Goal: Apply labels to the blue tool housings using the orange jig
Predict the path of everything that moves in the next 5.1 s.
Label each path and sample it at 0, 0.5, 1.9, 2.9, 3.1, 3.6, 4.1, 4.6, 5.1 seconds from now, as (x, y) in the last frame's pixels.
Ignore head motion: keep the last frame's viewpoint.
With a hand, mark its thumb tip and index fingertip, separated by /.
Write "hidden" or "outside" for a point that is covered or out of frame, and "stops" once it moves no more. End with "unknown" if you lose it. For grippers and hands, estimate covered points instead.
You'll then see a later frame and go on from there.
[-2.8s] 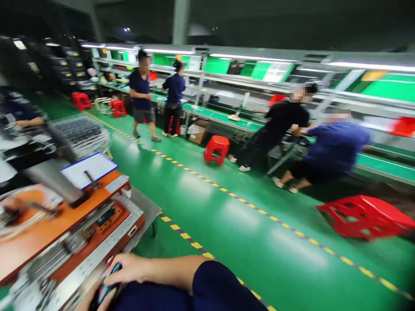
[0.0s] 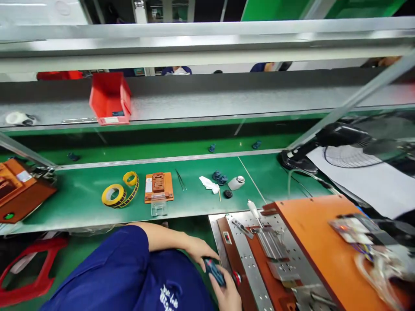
blue tool housing: (214, 271) (144, 158) (132, 153) stops
blue tool housing: (212, 149) (212, 149) (209, 145) (150, 195) (154, 194) (160, 182) stops
black tweezers: (180, 180) (180, 180) (180, 180) (180, 180) (180, 180) (180, 180) (182, 179) (184, 177) (161, 168)
clear hinged jig cover: (158, 206) (158, 206) (158, 206) (158, 206) (158, 206) (161, 209) (161, 189) stops
left hand: (210, 279)/(219, 265) (150, 162)/(148, 160) (148, 188)/(146, 187) (143, 191)/(148, 190) (144, 200)/(145, 202) (155, 206)/(152, 205) (153, 182)/(156, 185) (141, 178)/(140, 176) (137, 179)/(136, 179)
right hand: (214, 275)/(216, 270) (173, 208)/(174, 206) (202, 143)/(204, 143) (145, 203)/(148, 182) (150, 199)/(152, 182) (157, 187)/(158, 174) (179, 182)/(184, 179) (184, 182)/(186, 182) (154, 172)/(155, 171)

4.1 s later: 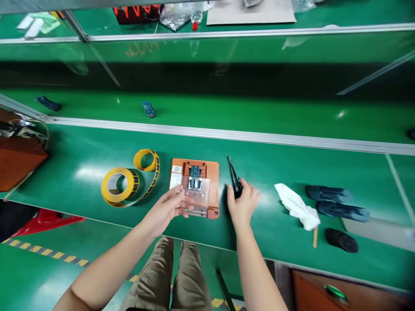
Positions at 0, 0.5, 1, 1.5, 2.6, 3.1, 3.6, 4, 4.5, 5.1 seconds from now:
black tweezers: (234, 177) (240, 175) (205, 161) (172, 151) (184, 147) (201, 149) (220, 161) stops
left hand: (184, 194)/(187, 190) (159, 162)/(158, 158) (151, 171)/(149, 169) (147, 178)/(147, 176) (157, 174)/(156, 175) (160, 166)/(155, 165) (171, 180)/(165, 169) (189, 215)/(195, 202) (189, 213)/(195, 201) (189, 211)/(198, 192)
right hand: (230, 185)/(239, 178) (242, 189)/(243, 185) (187, 170)/(189, 166) (157, 160)/(161, 156) (169, 157)/(172, 153) (183, 160)/(187, 158) (205, 170)/(209, 169) stops

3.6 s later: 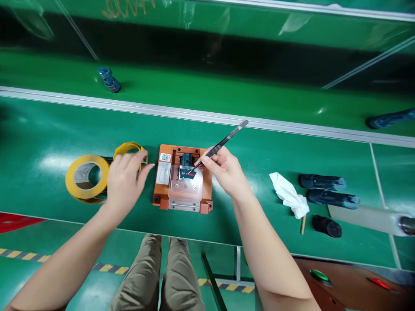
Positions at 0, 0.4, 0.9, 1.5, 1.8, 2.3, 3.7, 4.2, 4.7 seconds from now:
blue tool housing: (187, 166) (187, 166) (187, 166) (187, 166) (187, 166) (187, 166) (183, 165) (203, 262) hidden
black tweezers: (219, 145) (217, 145) (217, 148) (218, 148) (235, 141) (223, 156) (228, 156) (228, 156) hidden
clear hinged jig cover: (185, 187) (185, 187) (185, 187) (185, 187) (185, 187) (189, 232) (180, 221) stops
left hand: (157, 170)/(150, 156) (179, 210)/(186, 195) (179, 208)/(186, 194) (179, 205)/(190, 183) (185, 206)/(194, 182) (181, 234)/(187, 242) (171, 216)/(171, 197) (160, 230)/(169, 204) unknown
right hand: (201, 157)/(204, 155) (200, 157)/(203, 154) (199, 159)/(203, 156) (201, 159)/(203, 157) (220, 147)/(220, 145) (230, 166)/(230, 157) (179, 177)/(189, 163) outside/(221, 270) unknown

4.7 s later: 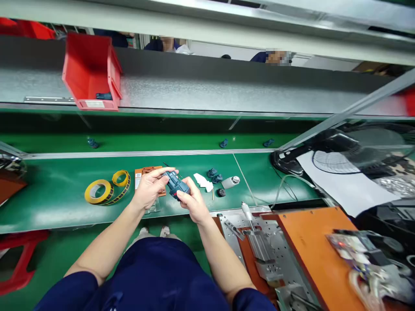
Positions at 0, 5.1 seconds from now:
blue tool housing: (176, 185) outside

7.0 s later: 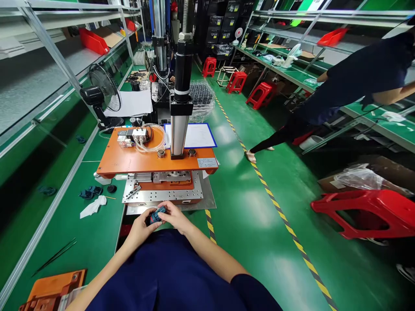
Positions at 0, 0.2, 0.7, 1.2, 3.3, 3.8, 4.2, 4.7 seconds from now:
blue tool housing: hidden hidden (179, 178) (177, 177) (124, 254) outside outside outside
blue tool housing: (157, 215) (157, 217) (159, 217) (152, 206) hidden hidden hidden hidden
left hand: (160, 222)/(158, 210) (160, 223)/(157, 212) (161, 224)/(159, 213) (156, 210)/(152, 202) (131, 260)/(128, 238) outside outside unknown
right hand: (158, 214)/(159, 208) (158, 216)/(158, 211) (160, 216)/(160, 211) (179, 178)/(177, 172) (127, 255)/(128, 248) (72, 297)/(76, 291) (84, 282)/(87, 279) (49, 242)/(49, 241)

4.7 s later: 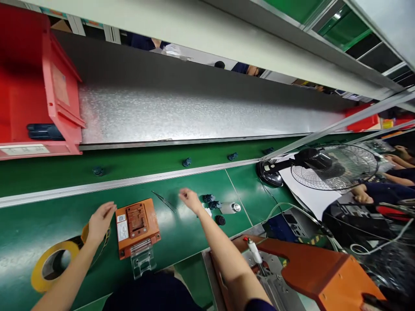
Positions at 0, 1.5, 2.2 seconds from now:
blue tool housing: (187, 162) (137, 221) (134, 224)
clear hinged jig cover: (143, 261) (142, 265) (136, 239)
right hand: (180, 195)/(179, 192) (139, 231)/(133, 209) (161, 207)/(164, 199)

